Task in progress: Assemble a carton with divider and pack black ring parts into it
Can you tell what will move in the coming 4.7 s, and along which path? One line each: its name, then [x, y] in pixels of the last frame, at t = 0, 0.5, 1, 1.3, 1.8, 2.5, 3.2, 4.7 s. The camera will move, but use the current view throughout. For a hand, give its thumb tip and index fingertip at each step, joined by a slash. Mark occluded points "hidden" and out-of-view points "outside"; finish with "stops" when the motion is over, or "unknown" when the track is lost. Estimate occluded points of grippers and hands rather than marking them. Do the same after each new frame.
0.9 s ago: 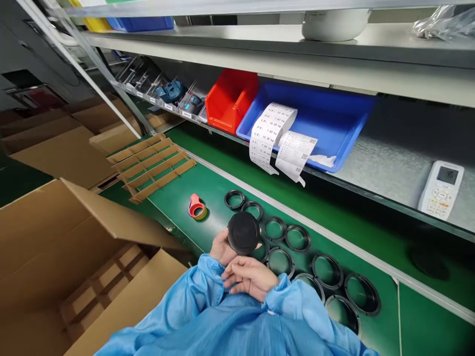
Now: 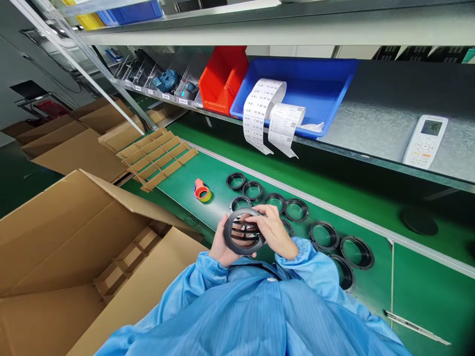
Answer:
black round louvered vent: [244, 232] [247, 227] [246, 228] [242, 225] [230, 222] [234, 189] [228, 196] [162, 234]
black plastic ring: [237, 181] [237, 181] [237, 181] [237, 181] [237, 181] [237, 181] [219, 190] [147, 231]
left hand: [229, 215]/[252, 219] [230, 206]/[252, 210] [227, 203]/[249, 207] [222, 202]/[241, 207] [213, 193]/[228, 197] [211, 185]/[214, 186] [205, 185]/[208, 188] unknown
right hand: [259, 220]/[245, 220] [271, 209]/[253, 210] [265, 207]/[248, 208] [246, 214]/[238, 207] [216, 226]/[214, 195] [214, 178]/[221, 164] [210, 188]/[214, 168] [197, 228]/[191, 217]

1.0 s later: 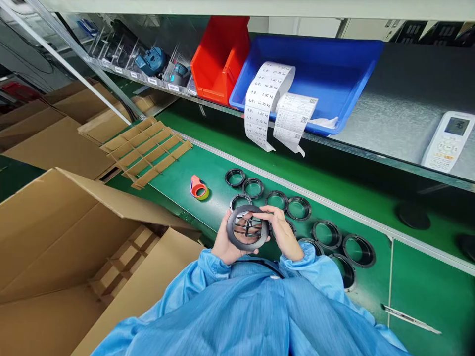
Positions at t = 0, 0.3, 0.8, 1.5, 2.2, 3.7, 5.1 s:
black round louvered vent: [247, 227] [242, 224] [230, 221] [232, 185] [227, 193] [158, 232] hidden
black plastic ring: [235, 178] [235, 178] [235, 178] [235, 178] [218, 189] [141, 230] hidden
left hand: [231, 211]/[255, 214] [225, 208]/[245, 212] [212, 195]/[229, 199] [209, 183]/[212, 185] [203, 185]/[206, 188] unknown
right hand: [275, 217]/[255, 216] [253, 223]/[242, 213] [217, 231]/[213, 196] [212, 176]/[219, 160] [209, 188]/[212, 165] [196, 229]/[189, 218] unknown

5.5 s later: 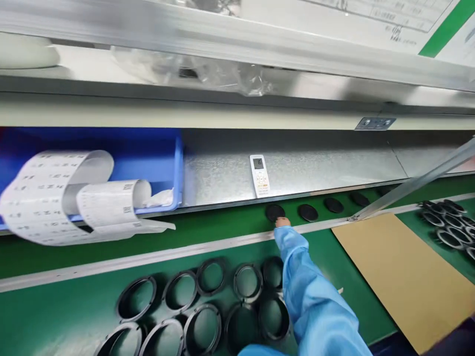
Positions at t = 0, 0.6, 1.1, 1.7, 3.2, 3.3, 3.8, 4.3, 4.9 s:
black round louvered vent: [241, 231] [217, 237] outside outside outside outside outside [159, 292] [154, 295]
black plastic ring: [137, 298] [137, 298] [137, 298] [137, 298] [137, 298] [137, 298] [137, 298] [137, 298] [122, 321]

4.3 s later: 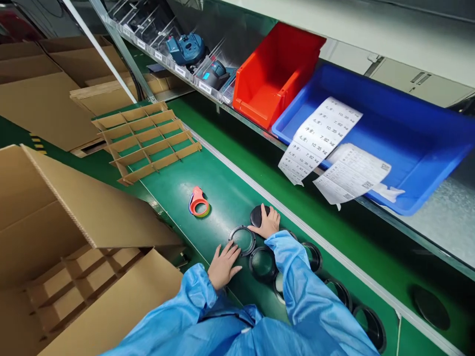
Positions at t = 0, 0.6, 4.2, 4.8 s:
black round louvered vent: [430, 308] hidden [375, 261] [329, 352]
left hand: [241, 267]/[244, 251] [214, 256]/[217, 253] [353, 309]/[328, 272] [308, 355]/[309, 292]
right hand: [250, 227]/[263, 204] [244, 222]/[251, 201] [375, 271]/[372, 274] outside/[322, 321]

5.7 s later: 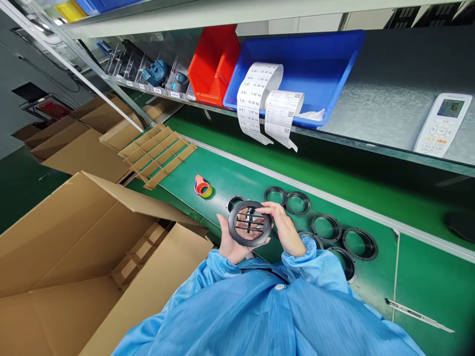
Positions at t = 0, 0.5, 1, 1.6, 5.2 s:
black round louvered vent: [249, 223] [252, 225] [249, 234] [229, 202] hidden
black round louvered vent: [460, 223] [460, 223] [460, 223] hidden [407, 202]
left hand: [220, 216]/[255, 209] [224, 217]/[255, 207] [240, 218]/[257, 223] [211, 205]/[224, 208] unknown
right hand: [277, 210]/[257, 212] [283, 218]/[263, 214] [248, 253]/[248, 226] [226, 214]/[229, 192] [443, 186]/[436, 188]

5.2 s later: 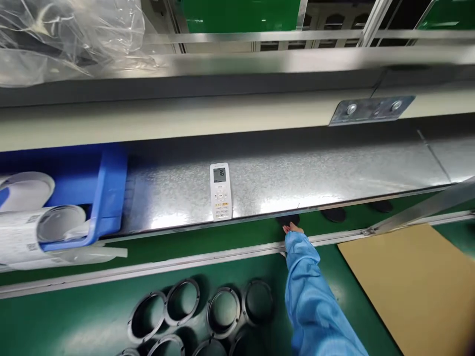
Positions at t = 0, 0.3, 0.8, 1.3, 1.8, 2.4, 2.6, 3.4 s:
black round louvered vent: [288, 220] [202, 260] outside hidden hidden outside outside outside
right hand: [283, 214]/[280, 218] [203, 271]/[208, 272] outside unknown

